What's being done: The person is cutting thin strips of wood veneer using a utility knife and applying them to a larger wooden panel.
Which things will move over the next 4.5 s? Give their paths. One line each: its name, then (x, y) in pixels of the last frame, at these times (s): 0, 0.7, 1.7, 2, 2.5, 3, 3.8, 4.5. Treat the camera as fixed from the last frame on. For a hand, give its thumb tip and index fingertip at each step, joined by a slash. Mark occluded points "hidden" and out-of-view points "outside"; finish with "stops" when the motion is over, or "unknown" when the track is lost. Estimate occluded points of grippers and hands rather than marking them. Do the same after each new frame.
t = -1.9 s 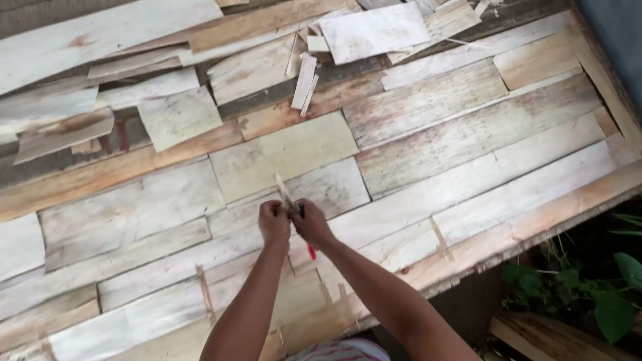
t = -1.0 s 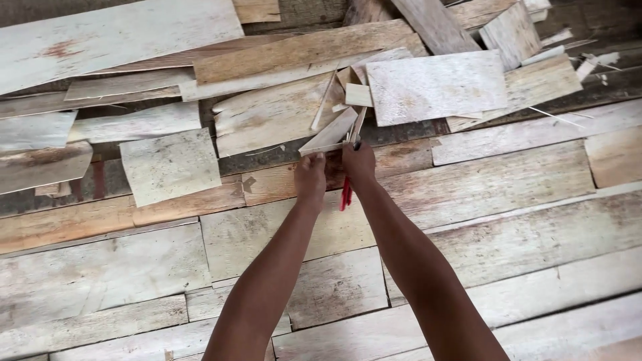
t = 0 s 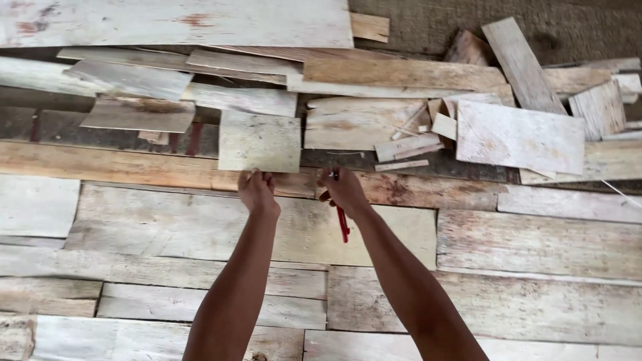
red utility knife: (341, 216) (308, 187) (390, 174) (359, 177) (282, 329) outside outside outside
left hand: (256, 169)/(248, 170) (262, 160)/(253, 159) (365, 186)/(367, 163) (345, 190)/(346, 166) (278, 338)/(270, 315) outside outside outside
right hand: (320, 174)/(323, 173) (282, 166)/(298, 147) (388, 174)/(389, 161) (362, 184)/(360, 158) (276, 287)/(279, 290) outside outside outside

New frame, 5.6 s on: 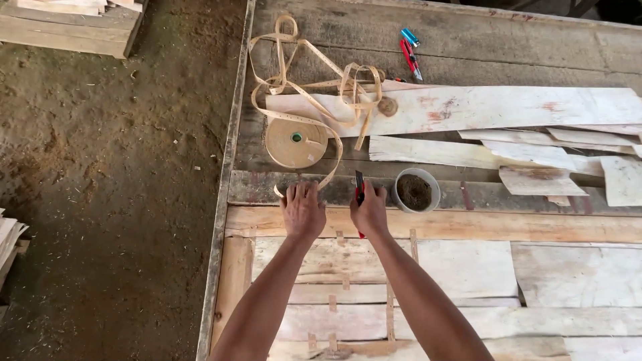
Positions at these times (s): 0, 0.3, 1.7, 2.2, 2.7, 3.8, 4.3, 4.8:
red utility knife: (360, 197) (352, 180) outside outside outside outside outside outside
plastic cup with dark sponge: (415, 192) (415, 192) (434, 334) outside outside outside outside outside
long strip of brown paper tape: (329, 175) (329, 174) (293, 296) (341, 347) outside (375, 359) (363, 359) outside
left hand: (321, 203)/(316, 187) (314, 200)/(310, 201) outside outside outside outside outside outside
right hand: (354, 199)/(366, 180) (352, 195)/(361, 174) outside outside outside outside outside outside

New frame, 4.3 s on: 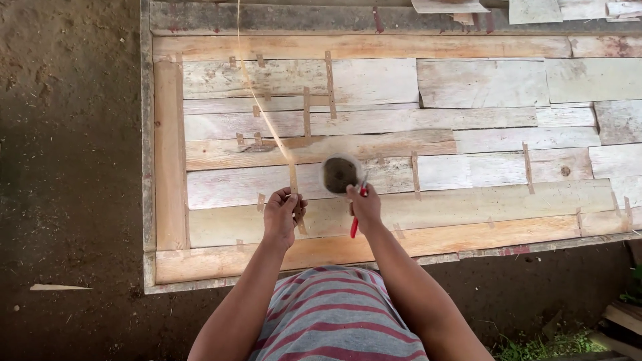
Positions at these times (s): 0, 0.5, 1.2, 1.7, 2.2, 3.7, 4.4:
red utility knife: (358, 208) (376, 206) (386, 199) (373, 199) (364, 198) (367, 188) (367, 184)
long strip of brown paper tape: (273, 130) (325, 138) (345, 132) (334, 128) (343, 121) (336, 93) (344, 108)
left hand: (295, 195)/(293, 192) (356, 198)/(348, 195) (346, 178)/(349, 183) (308, 180)/(314, 176) (339, 186)/(336, 190) (358, 207)/(350, 179) (356, 209)/(348, 177)
right hand: (350, 186)/(355, 184) (361, 195)/(367, 183) (371, 198)/(374, 195) (360, 200)/(360, 202) (361, 196)/(355, 185) (353, 188)/(358, 194) (353, 186)/(357, 192)

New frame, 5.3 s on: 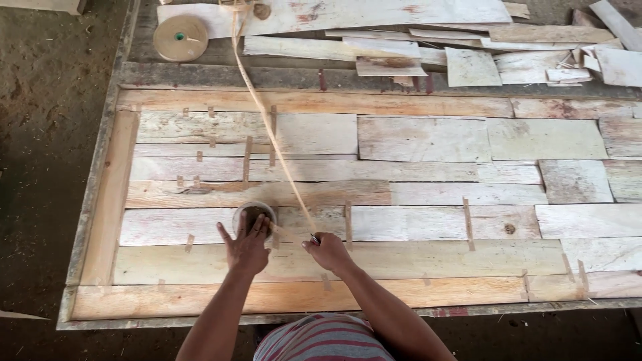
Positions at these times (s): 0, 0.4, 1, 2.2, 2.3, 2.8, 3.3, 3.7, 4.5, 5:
red utility knife: (317, 241) (367, 268) (384, 285) (411, 258) (411, 257) (413, 254) (413, 255) (414, 254) (414, 254) (414, 242)
long strip of brown paper tape: (281, 160) (310, 174) (313, 184) (335, 182) (333, 184) (329, 181) (329, 182) (331, 182) (330, 182) (333, 175)
left hand: (269, 251)/(267, 220) (299, 234)/(299, 214) (370, 217)/(371, 215) (390, 186)/(390, 186) (389, 181)/(389, 181) (384, 193)/(386, 181) (393, 206)/(388, 183) (391, 207)/(387, 182) (391, 207)/(384, 184) (378, 196)/(384, 183)
right hand: (306, 245)/(312, 251) (356, 241)/(355, 247) (377, 257)/(375, 255) (398, 234)/(397, 235) (398, 233)/(397, 235) (404, 231)/(402, 232) (406, 230)/(404, 232) (406, 230)/(404, 232) (405, 230)/(403, 232) (408, 219)/(405, 219)

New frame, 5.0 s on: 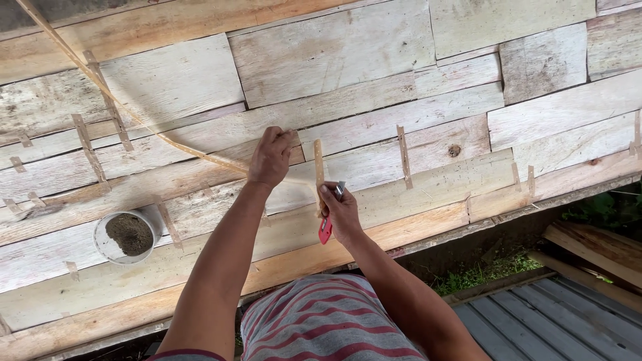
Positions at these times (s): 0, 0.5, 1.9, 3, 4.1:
red utility knife: (330, 215) (321, 204) (327, 221) (330, 175) (332, 213)
left hand: (289, 149)/(293, 131) (287, 149)/(284, 117) (299, 152)/(300, 132) (309, 174)/(297, 128) (308, 158)/(300, 129)
right hand: (320, 188)/(318, 186) (307, 173)/(306, 175) (306, 187)/(308, 200) (331, 179)/(334, 179) (310, 191)/(316, 194)

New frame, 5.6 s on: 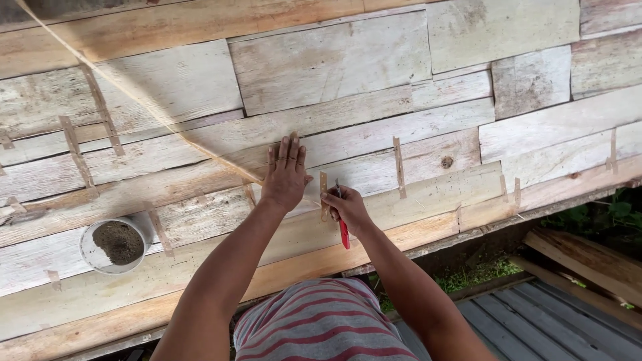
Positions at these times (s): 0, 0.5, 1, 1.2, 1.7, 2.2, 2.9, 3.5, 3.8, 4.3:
red utility knife: (342, 219) (343, 220) (375, 190) (412, 158) (415, 149) stops
long strip of brown paper tape: (214, 156) (212, 155) (224, 128) (248, 127) (238, 125) stops
left hand: (311, 177)/(304, 147) (316, 201)/(312, 156) (325, 152)/(317, 124) (327, 146)/(317, 119) (329, 149)/(318, 120) stops
right hand: (320, 195)/(324, 198) (321, 197)/(327, 199) (374, 162)/(378, 166) (416, 122)/(417, 128) (412, 114)/(412, 118) (412, 113)/(412, 115) (408, 107)/(407, 112) (410, 110)/(409, 112) (409, 109)/(410, 113) (419, 107)/(420, 111)

